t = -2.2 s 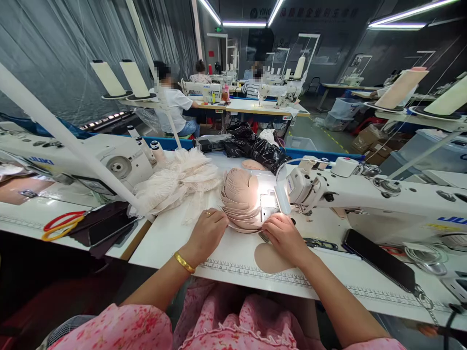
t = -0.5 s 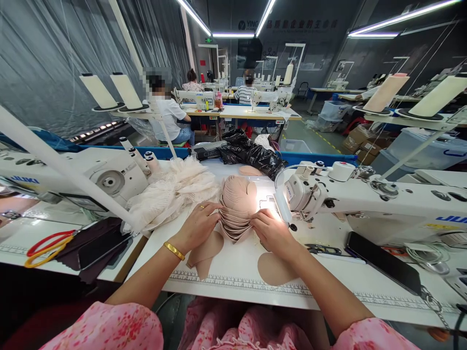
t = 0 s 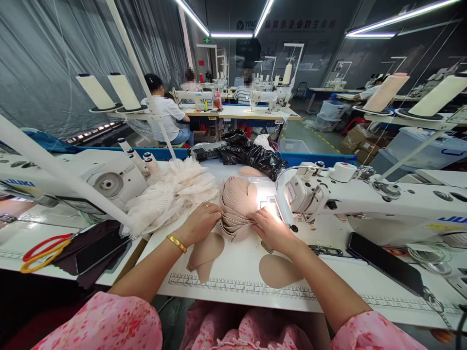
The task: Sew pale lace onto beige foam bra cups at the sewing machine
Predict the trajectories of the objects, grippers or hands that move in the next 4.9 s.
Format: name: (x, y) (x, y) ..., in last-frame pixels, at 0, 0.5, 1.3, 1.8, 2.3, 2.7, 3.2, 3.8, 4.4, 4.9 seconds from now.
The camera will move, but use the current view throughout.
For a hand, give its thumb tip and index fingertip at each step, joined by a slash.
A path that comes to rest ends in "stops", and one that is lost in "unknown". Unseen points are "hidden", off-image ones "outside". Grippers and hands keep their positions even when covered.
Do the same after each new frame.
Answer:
left hand: (217, 216)/(220, 222) (196, 260)/(191, 264) (209, 203)/(216, 206) (222, 211)/(227, 218) (221, 212)/(226, 221) (192, 241)/(190, 241) (188, 248)/(185, 239) (224, 213)/(224, 222) (183, 260)/(182, 262) (209, 204)/(216, 202)
right hand: (254, 224)/(247, 219) (295, 278)/(295, 281) (272, 243)/(266, 238) (271, 228)/(266, 232) (262, 219)/(257, 221) (296, 273)/(293, 277) (312, 276)/(306, 258) (260, 230)/(253, 223) (275, 248)/(283, 263) (313, 271)/(317, 283)

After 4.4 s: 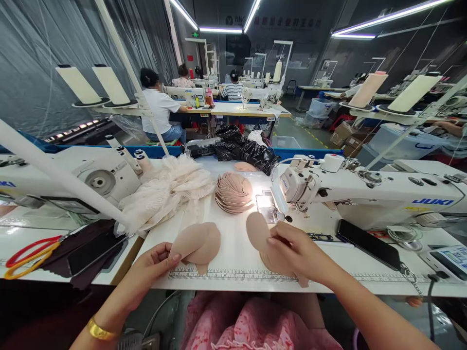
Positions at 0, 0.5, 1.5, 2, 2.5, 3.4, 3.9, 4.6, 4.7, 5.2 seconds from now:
stack of beige foam bra cups: (277, 260) (277, 260) (282, 255) (277, 259) (277, 259) (277, 250) (247, 289) (280, 318) (292, 329) (284, 316)
left hand: (183, 253)/(181, 257) (206, 199)/(213, 198) (215, 210)/(220, 204) (217, 203)/(216, 207) (214, 199)/(215, 205) (183, 256)/(179, 251) (248, 291)/(245, 271) (265, 303)/(278, 286) (275, 306)/(288, 288) (282, 296)/(282, 269)
right hand: (272, 236)/(280, 249) (307, 256)/(310, 267) (298, 245)/(293, 235) (251, 214)/(244, 208) unknown

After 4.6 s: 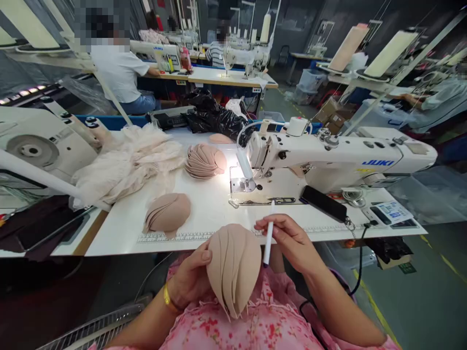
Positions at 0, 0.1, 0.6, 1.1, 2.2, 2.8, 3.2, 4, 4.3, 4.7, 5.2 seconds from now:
stack of beige foam bra cups: (233, 267) (243, 275) (240, 266) (237, 261) (238, 260) (238, 252) (238, 247) (231, 250) (224, 252) (219, 258) (219, 260)
white marking pen with purple end: (269, 236) (270, 239) (269, 234) (275, 251) (286, 236) (286, 225) (287, 235) (254, 241) (302, 244) (272, 220) (274, 222)
left hand: (211, 255)/(229, 242) (222, 257)/(240, 243) (232, 249)/(240, 230) (227, 239)/(234, 226) (223, 233)/(238, 230) unknown
right hand: (271, 227)/(263, 223) (265, 232)/(259, 223) (259, 219)/(252, 221) (255, 240)/(256, 234) (274, 225)/(264, 217) (285, 223)/(266, 211) (274, 223)/(270, 215) (234, 252)/(243, 218) (276, 231)/(271, 220) (266, 214)/(261, 225) (270, 215)/(267, 227)

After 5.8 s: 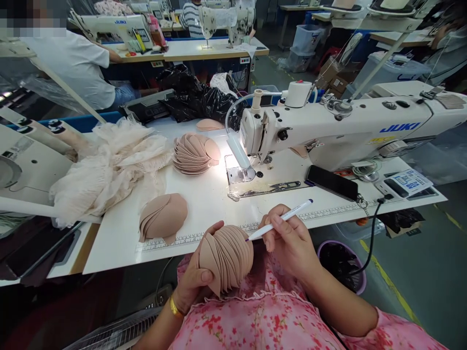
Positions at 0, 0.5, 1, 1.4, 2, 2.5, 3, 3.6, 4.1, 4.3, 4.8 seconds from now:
white marking pen with purple end: (280, 220) (280, 220) (277, 225) (278, 226) (279, 236) (279, 227) (277, 233) (275, 235) stops
left hand: (209, 272)/(219, 224) (211, 272)/(221, 224) (210, 274)/(220, 224) (213, 271)/(222, 225) (212, 270)/(220, 224) (215, 273)/(222, 225) (216, 270)/(221, 223) stops
right hand: (273, 214)/(271, 227) (271, 216)/(267, 228) (268, 220)/(266, 233) (269, 223)/(265, 235) (265, 237)/(260, 246) (267, 226)/(263, 237) (262, 235)/(258, 243) (259, 236)/(255, 243) stops

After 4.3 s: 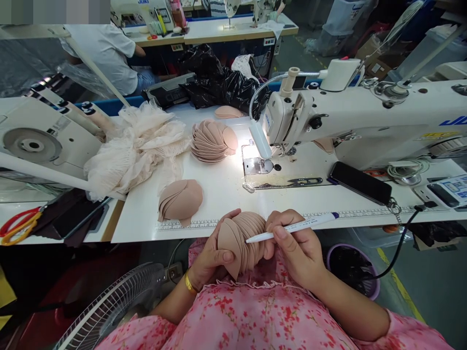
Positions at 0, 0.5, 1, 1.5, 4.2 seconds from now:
stack of beige foam bra cups: (242, 243) (242, 243) (242, 243) (243, 241) (232, 235)
white marking pen with purple end: (293, 228) (292, 227) (293, 229) (308, 230) (285, 206)
left hand: (231, 254)/(237, 212) (233, 254)/(238, 212) (234, 254)/(239, 212) (239, 260)/(236, 208) (218, 247)/(235, 208)
right hand: (277, 227)/(272, 235) (275, 227)/(270, 235) (275, 230)/(270, 235) (277, 225)/(265, 218) (270, 206)/(268, 217)

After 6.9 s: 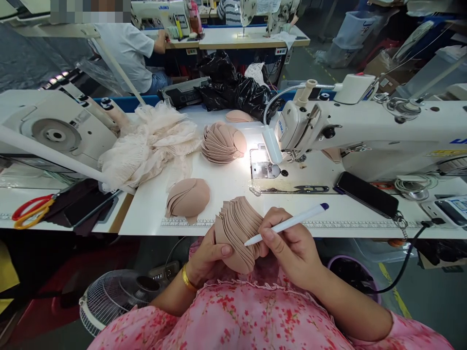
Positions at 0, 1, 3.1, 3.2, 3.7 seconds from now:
stack of beige foam bra cups: (239, 233) (240, 231) (189, 106) (191, 108) (182, 108)
white marking pen with purple end: (286, 225) (285, 229) (280, 195) (280, 196) (268, 211)
left hand: (234, 247)/(250, 215) (235, 243)/(245, 220) (193, 86)/(185, 90) (191, 90)/(181, 89) (190, 224)/(179, 185)
right hand: (263, 229)/(261, 243) (264, 234)/(262, 248) (268, 193)/(265, 205) (267, 193)/(265, 205) (253, 207)/(249, 203)

